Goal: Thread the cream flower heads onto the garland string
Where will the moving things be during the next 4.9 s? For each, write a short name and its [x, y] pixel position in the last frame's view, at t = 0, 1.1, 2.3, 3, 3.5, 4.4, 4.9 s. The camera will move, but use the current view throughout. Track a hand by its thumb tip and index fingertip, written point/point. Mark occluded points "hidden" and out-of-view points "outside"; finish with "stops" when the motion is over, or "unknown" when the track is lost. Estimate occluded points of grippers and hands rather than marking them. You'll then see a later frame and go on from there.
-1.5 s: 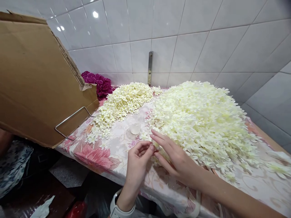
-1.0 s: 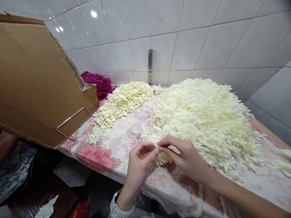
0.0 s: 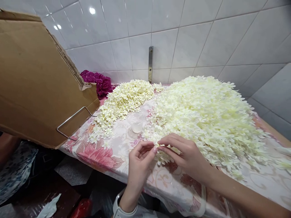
cream flower head: [156, 145] [158, 148] [160, 150] [161, 150] [157, 145] [159, 147] [157, 145]
right hand: [162, 146]/[157, 147] [162, 146]/[161, 150] [164, 144]/[163, 150] [163, 144]/[162, 150] [163, 147]/[164, 143] [162, 142]/[164, 149] [167, 138]/[168, 141]

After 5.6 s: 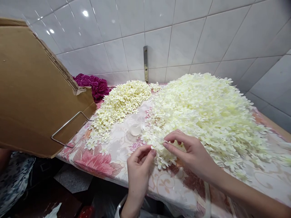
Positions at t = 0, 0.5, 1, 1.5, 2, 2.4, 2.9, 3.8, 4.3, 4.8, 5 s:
cream flower head: [155, 148] [156, 149] [158, 151] [156, 153] [160, 181] stops
left hand: [155, 149]/[154, 148] [155, 150]/[154, 149] [155, 150]/[156, 151] [152, 148]/[152, 150] [144, 148]/[140, 135] [144, 154]/[154, 150] [143, 159]/[155, 157] [144, 158]/[153, 154] [118, 148]/[120, 143] [120, 148]/[126, 145] [122, 150]/[128, 147]
right hand: [165, 142]/[166, 148] [161, 150]/[159, 151] [162, 150]/[165, 156] [167, 140]/[171, 144] [178, 128]/[175, 119] [186, 123]/[179, 120] [187, 127]/[176, 126] [184, 130]/[174, 132] [179, 131]/[169, 134] [129, 109]/[126, 113] [111, 118]/[112, 116]

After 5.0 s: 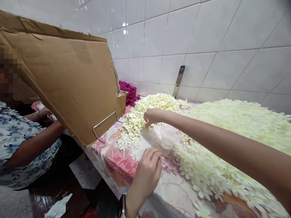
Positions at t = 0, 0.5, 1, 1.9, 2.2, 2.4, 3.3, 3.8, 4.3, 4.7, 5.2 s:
cream flower head: hidden [150, 114] [177, 164] [158, 144] [169, 153] [197, 167] [213, 169] [215, 173] [226, 172] [217, 168] [221, 172]
left hand: [159, 159]/[166, 158] [158, 158]/[164, 156] [185, 165]/[183, 153] [155, 147]/[155, 145] [169, 153]/[164, 151] [193, 163]/[190, 163] [215, 172]/[213, 174] [211, 174]/[215, 171] [226, 178]/[226, 175] [219, 174]/[218, 176] [219, 176]/[228, 181]
right hand: [144, 123]/[144, 121] [148, 119]/[148, 116] [180, 163]/[185, 176] [163, 138]/[162, 137] [180, 138]/[174, 142] [199, 163]/[191, 167] [223, 175]/[208, 163] [232, 165]/[235, 174] [231, 169]/[220, 161] [229, 176]/[215, 162] [227, 176]/[214, 167]

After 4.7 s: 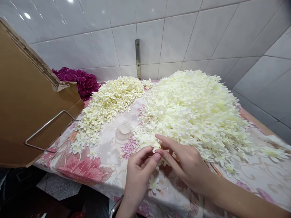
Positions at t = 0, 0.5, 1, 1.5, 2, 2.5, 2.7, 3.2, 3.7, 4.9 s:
cream flower head: [155, 185] [155, 185] [155, 185] [155, 185] [155, 185] [155, 185] [155, 185] [155, 185] hidden [160, 151]
cream flower head: [156, 145] [159, 148] [155, 164] hidden hidden hidden hidden hidden hidden hidden
left hand: [158, 151]/[160, 151] [158, 152]/[167, 153] [142, 150]/[149, 148] [154, 170]/[160, 171] [165, 166]/[168, 138] [181, 145]/[181, 119] [182, 140]/[183, 115] [166, 168]/[165, 136] [187, 159]/[206, 151] [156, 155]/[152, 149]
right hand: [163, 150]/[154, 140] [164, 150]/[153, 146] [171, 130]/[188, 146] [174, 127]/[170, 124] [196, 107]/[196, 112] [210, 99]/[208, 105] [214, 96]/[213, 103] [206, 101]/[207, 106] [212, 100]/[206, 103] [162, 156]/[165, 163]

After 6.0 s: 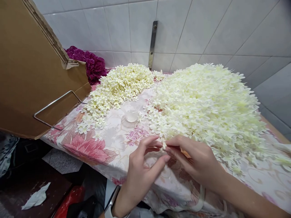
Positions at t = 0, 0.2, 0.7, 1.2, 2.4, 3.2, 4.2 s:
cream flower head: [164, 144] [163, 146] [161, 147] [165, 142] [157, 146] [163, 139] [163, 151]
left hand: [165, 154]/[159, 137] [163, 152]/[159, 139] [160, 149]/[153, 141] [163, 152]/[165, 151] [158, 145]/[157, 152] [157, 149]/[167, 143] [163, 153]/[164, 157]
right hand: [170, 147]/[168, 153] [166, 147]/[169, 157] [162, 151]/[163, 151] [167, 146]/[173, 157] [197, 121]/[197, 129] [169, 142]/[164, 146] [167, 155]/[172, 167]

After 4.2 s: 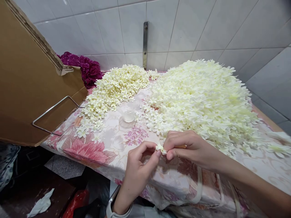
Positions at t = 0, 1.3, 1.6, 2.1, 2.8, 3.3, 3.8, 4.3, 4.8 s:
cream flower head: [161, 148] [163, 148] [149, 141] [164, 147] [155, 142] [158, 137] [151, 136] [158, 137] [157, 135]
left hand: [160, 150]/[161, 154] [156, 147]/[155, 152] [146, 141]/[146, 147] [161, 149]/[163, 151] [151, 141]/[146, 138] [162, 144]/[164, 146] [151, 136]/[153, 141] [159, 137]/[159, 134] [158, 146]/[149, 124]
right hand: [162, 152]/[168, 163] [182, 137]/[190, 147] [174, 133]/[181, 143] [170, 141]/[169, 151] [169, 135]/[174, 149] [166, 143]/[167, 153] [189, 116]/[182, 110] [166, 131]/[165, 134] [158, 139]/[157, 137]

